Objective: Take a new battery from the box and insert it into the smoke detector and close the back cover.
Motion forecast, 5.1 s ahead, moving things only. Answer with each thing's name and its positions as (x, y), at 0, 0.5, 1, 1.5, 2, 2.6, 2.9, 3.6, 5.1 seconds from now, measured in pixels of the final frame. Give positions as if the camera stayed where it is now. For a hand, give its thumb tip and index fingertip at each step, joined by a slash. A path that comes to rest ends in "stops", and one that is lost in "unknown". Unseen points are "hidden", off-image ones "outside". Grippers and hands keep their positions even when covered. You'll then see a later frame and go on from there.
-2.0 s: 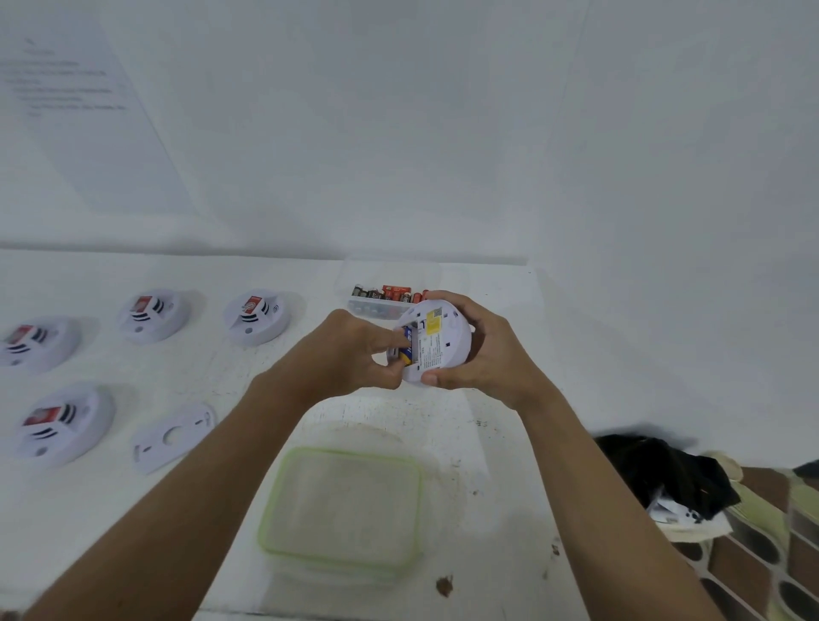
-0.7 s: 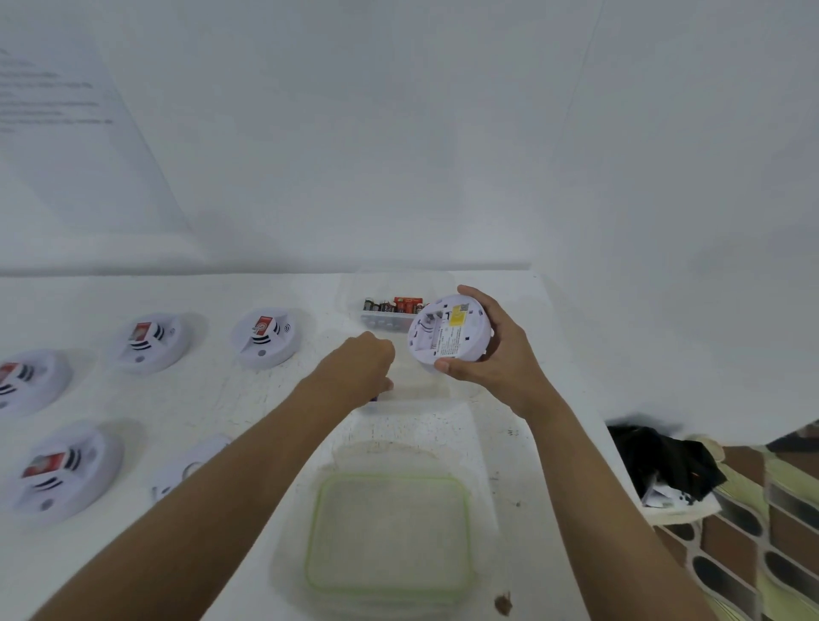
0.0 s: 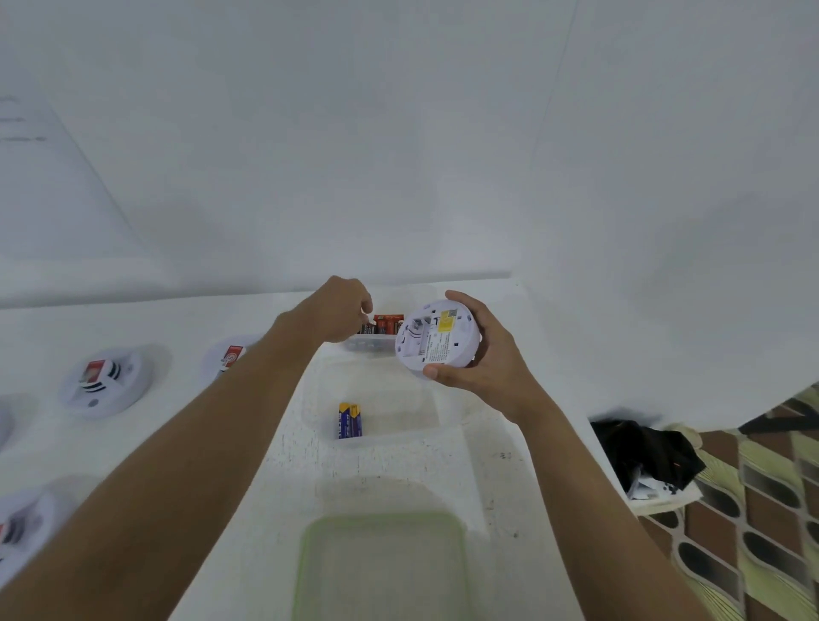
white round smoke detector: (438, 338) (442, 326) (443, 328) (447, 332) (444, 331) (445, 325) (449, 326) (451, 323) (389, 373)
black battery: hidden (374, 322) (404, 291) (429, 331) (427, 330) (433, 324) (437, 325) (437, 320) (371, 373)
black battery: hidden hidden hidden hidden hidden hidden hidden (421, 308) (359, 378)
left hand: (362, 311)/(365, 307) (377, 328)/(373, 326) (403, 277)/(398, 273) (420, 317)/(420, 317) (422, 324)/(433, 315) (362, 324)/(363, 318) (362, 324)/(363, 325) (417, 306)/(416, 295) (349, 384)/(358, 364)
right hand: (426, 369)/(444, 300) (431, 359)/(450, 294) (432, 356)/(451, 294) (439, 360)/(449, 298) (436, 364)/(447, 298) (435, 354)/(454, 293) (439, 354)/(458, 292) (436, 352)/(462, 291) (379, 428)/(392, 336)

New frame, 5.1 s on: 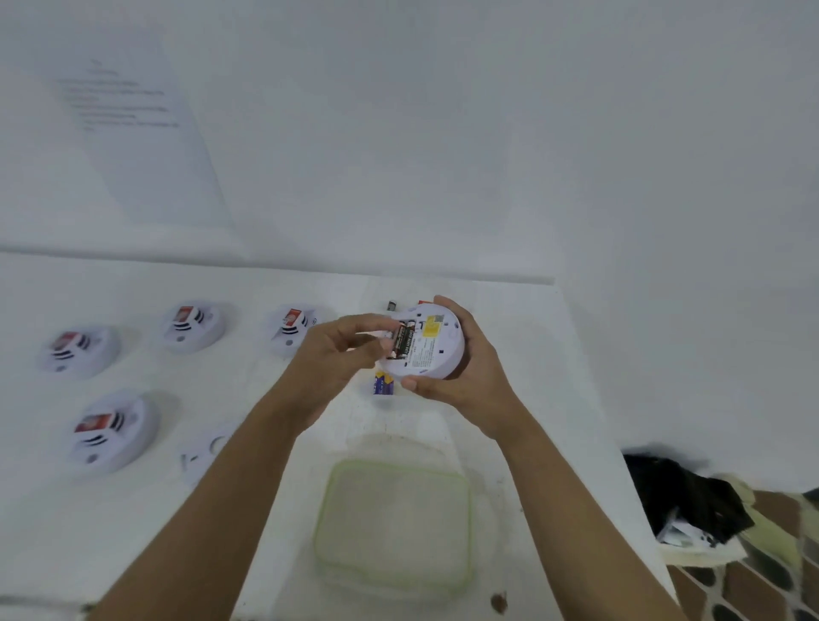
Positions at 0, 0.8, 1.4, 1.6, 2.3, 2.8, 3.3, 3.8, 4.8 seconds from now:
white round smoke detector: (422, 342) (302, 385) (276, 414) (267, 417) (253, 420) (256, 420) (247, 411) (227, 383) (219, 389)
white oval back cover: (212, 448) (210, 446) (158, 405) (183, 426) (191, 430) (188, 430) (187, 416) hidden hidden
black battery: (407, 339) (289, 380) (259, 411) hidden hidden hidden hidden hidden hidden
black battery: (397, 339) (277, 381) (247, 414) hidden hidden hidden hidden hidden hidden
left hand: (387, 343)/(397, 327) (233, 472)/(228, 412) (197, 418)/(211, 365) (236, 441)/(237, 379) (246, 442)/(252, 382) (229, 443)/(260, 378) (208, 422)/(239, 387) (176, 384)/(176, 347) (224, 422)/(203, 352)
right hand: (408, 386)/(430, 311) (282, 426)/(317, 351) (258, 467)/(291, 374) (248, 466)/(278, 373) (240, 464)/(264, 369) (246, 455)/(261, 369) (223, 426)/(249, 375) (270, 388)/(262, 379) (244, 402)/(262, 356)

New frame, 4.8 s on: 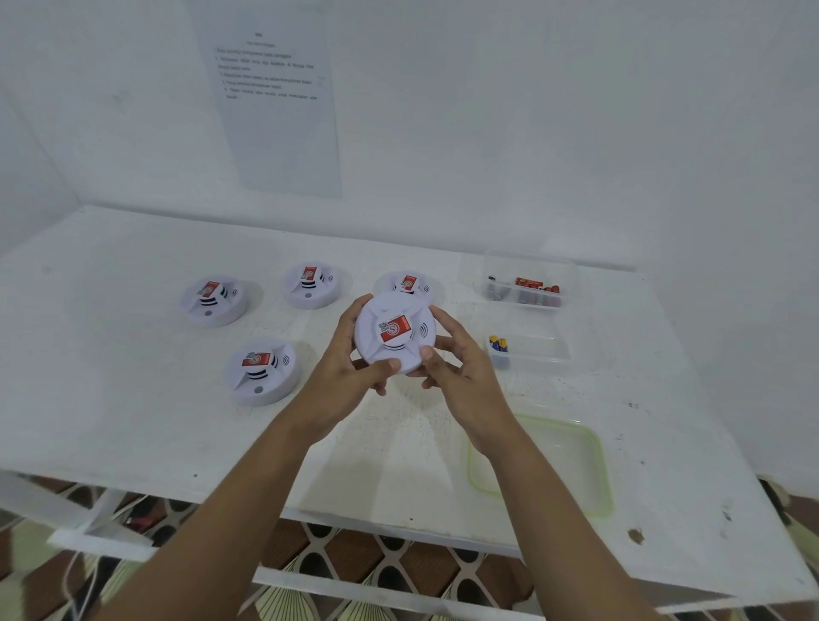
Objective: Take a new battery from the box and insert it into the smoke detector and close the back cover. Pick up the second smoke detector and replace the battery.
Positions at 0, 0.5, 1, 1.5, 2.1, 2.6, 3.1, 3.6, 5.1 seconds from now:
white round smoke detector: (394, 332) (400, 330) (397, 331) (389, 345) (380, 351) (375, 347) (375, 349) (389, 355) (395, 368)
left hand: (399, 360)/(380, 298) (404, 358)/(384, 297) (400, 360)/(380, 298) (380, 363)/(366, 312) (369, 368)/(354, 320) (362, 364)/(347, 316) (359, 365)/(345, 318) (374, 373)/(361, 323) (386, 363)/(378, 349)
right hand: (420, 343)/(428, 306) (425, 343)/(433, 304) (423, 342)/(432, 304) (411, 361)/(419, 322) (397, 369)/(408, 326) (389, 368)/(402, 322) (390, 371)/(403, 326) (400, 380)/(418, 332) (402, 366)/(413, 345)

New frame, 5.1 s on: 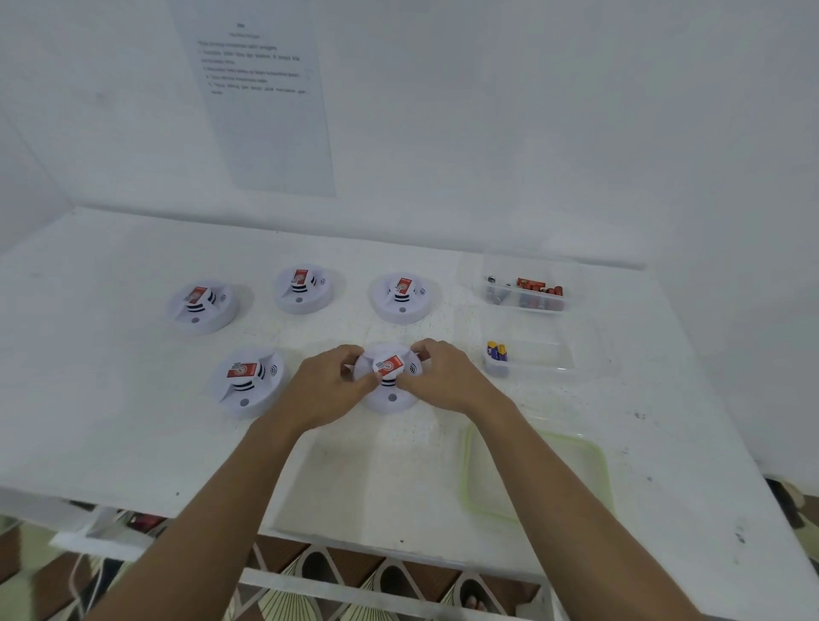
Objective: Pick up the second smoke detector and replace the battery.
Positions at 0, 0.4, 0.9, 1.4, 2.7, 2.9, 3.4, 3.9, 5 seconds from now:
white round smoke detector: (402, 296) (399, 296) (398, 298) (407, 286) (424, 328) (433, 333) (447, 341) (453, 329) (450, 327)
white oval back cover: hidden hidden hidden hidden (419, 322) (428, 325) (442, 333) (448, 323) (444, 319)
left hand: (378, 372)/(370, 357) (357, 323)/(355, 305) (367, 327)/(359, 315) (353, 306)/(355, 294) (399, 326)/(391, 288) (417, 350)/(416, 295) (437, 366)/(444, 307) (442, 351)/(447, 303) (450, 341)/(438, 298)
right hand: (394, 376)/(407, 352) (399, 310)/(400, 273) (392, 324)/(390, 272) (387, 304)/(414, 255) (414, 373)/(416, 290) (424, 375)/(422, 295) (451, 388)/(432, 307) (452, 380)/(442, 297) (449, 367)/(439, 293)

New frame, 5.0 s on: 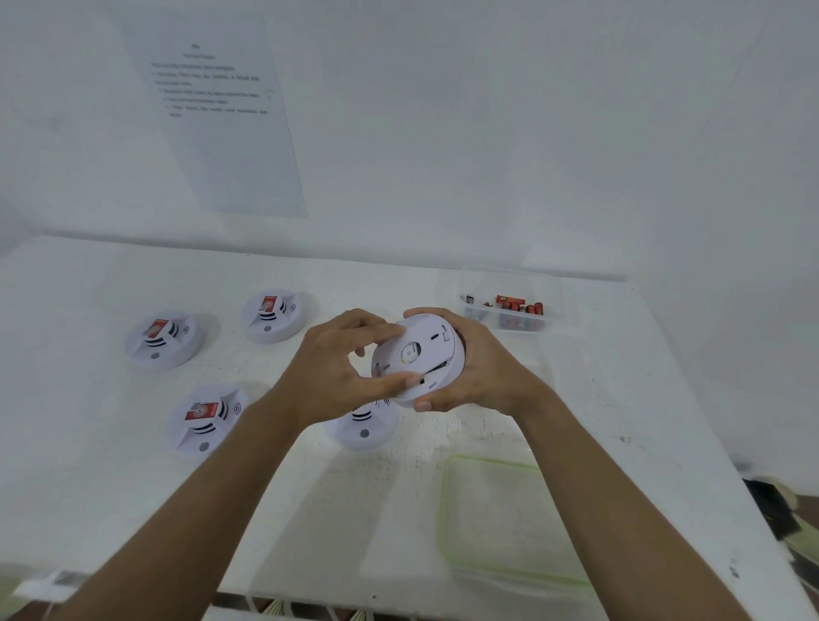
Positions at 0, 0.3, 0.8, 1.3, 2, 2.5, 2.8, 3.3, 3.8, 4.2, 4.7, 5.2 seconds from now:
white round smoke detector: (420, 359) (418, 360) (417, 360) (429, 355) (429, 352) (435, 352) (452, 342) (457, 339) (435, 343) (411, 347) (402, 396) (464, 390)
white oval back cover: (412, 352) (410, 355) (409, 355) (421, 349) (422, 345) (425, 343) (390, 309) (380, 336) stops
green battery: hidden hidden hidden hidden hidden hidden (467, 333) (474, 330) (447, 333) (399, 340) (364, 410) (441, 412)
green battery: hidden hidden hidden hidden hidden hidden (469, 336) (476, 335) (456, 332) (409, 323) (382, 385) (437, 382)
left hand: (416, 378)/(406, 329) (407, 391)/(407, 333) (399, 391)/(408, 335) (418, 383)/(418, 324) (429, 375)/(413, 337) (429, 372)/(419, 329) (393, 334)/(384, 307) (379, 352)/(354, 351) (406, 320)/(406, 322) (389, 361)/(376, 358) (380, 393)/(380, 355) (439, 383)/(455, 369)
right hand: (419, 405)/(408, 322) (417, 406)/(406, 324) (416, 406)/(408, 324) (427, 399)/(416, 323) (425, 403)/(418, 318) (432, 398)/(429, 315) (444, 387)/(448, 310) (446, 381)/(457, 310) (432, 377)/(447, 304) (431, 340)/(433, 321) (427, 350)/(415, 351) (448, 447)/(470, 350)

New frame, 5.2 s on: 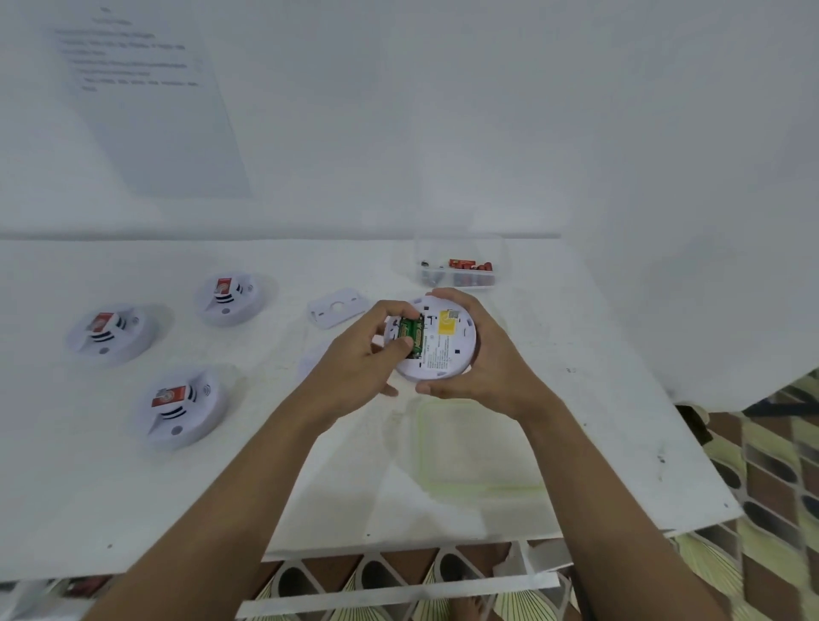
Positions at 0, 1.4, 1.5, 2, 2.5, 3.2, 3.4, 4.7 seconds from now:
white round smoke detector: (431, 338) (538, 279) (537, 278) (528, 283) (529, 290) (529, 282) (534, 276) (525, 263)
green battery: (417, 338) (473, 334) (461, 333) stops
green battery: (406, 334) (525, 270) (524, 270) (523, 277) (527, 288) (523, 272) (484, 284) (469, 330)
left hand: (408, 332)/(422, 317) (476, 321)/(472, 312) (470, 325)/(462, 318) (514, 287)/(524, 267) (527, 298)/(519, 300) (506, 283)/(513, 267) (461, 260)/(480, 269) (432, 268)/(439, 260)
right hand: (422, 390)/(432, 302) (534, 305)/(539, 251) (533, 306)/(537, 252) (523, 316)/(529, 252) (528, 323)/(526, 259) (529, 316)/(526, 254) (532, 306)/(533, 247) (519, 292)/(532, 238)

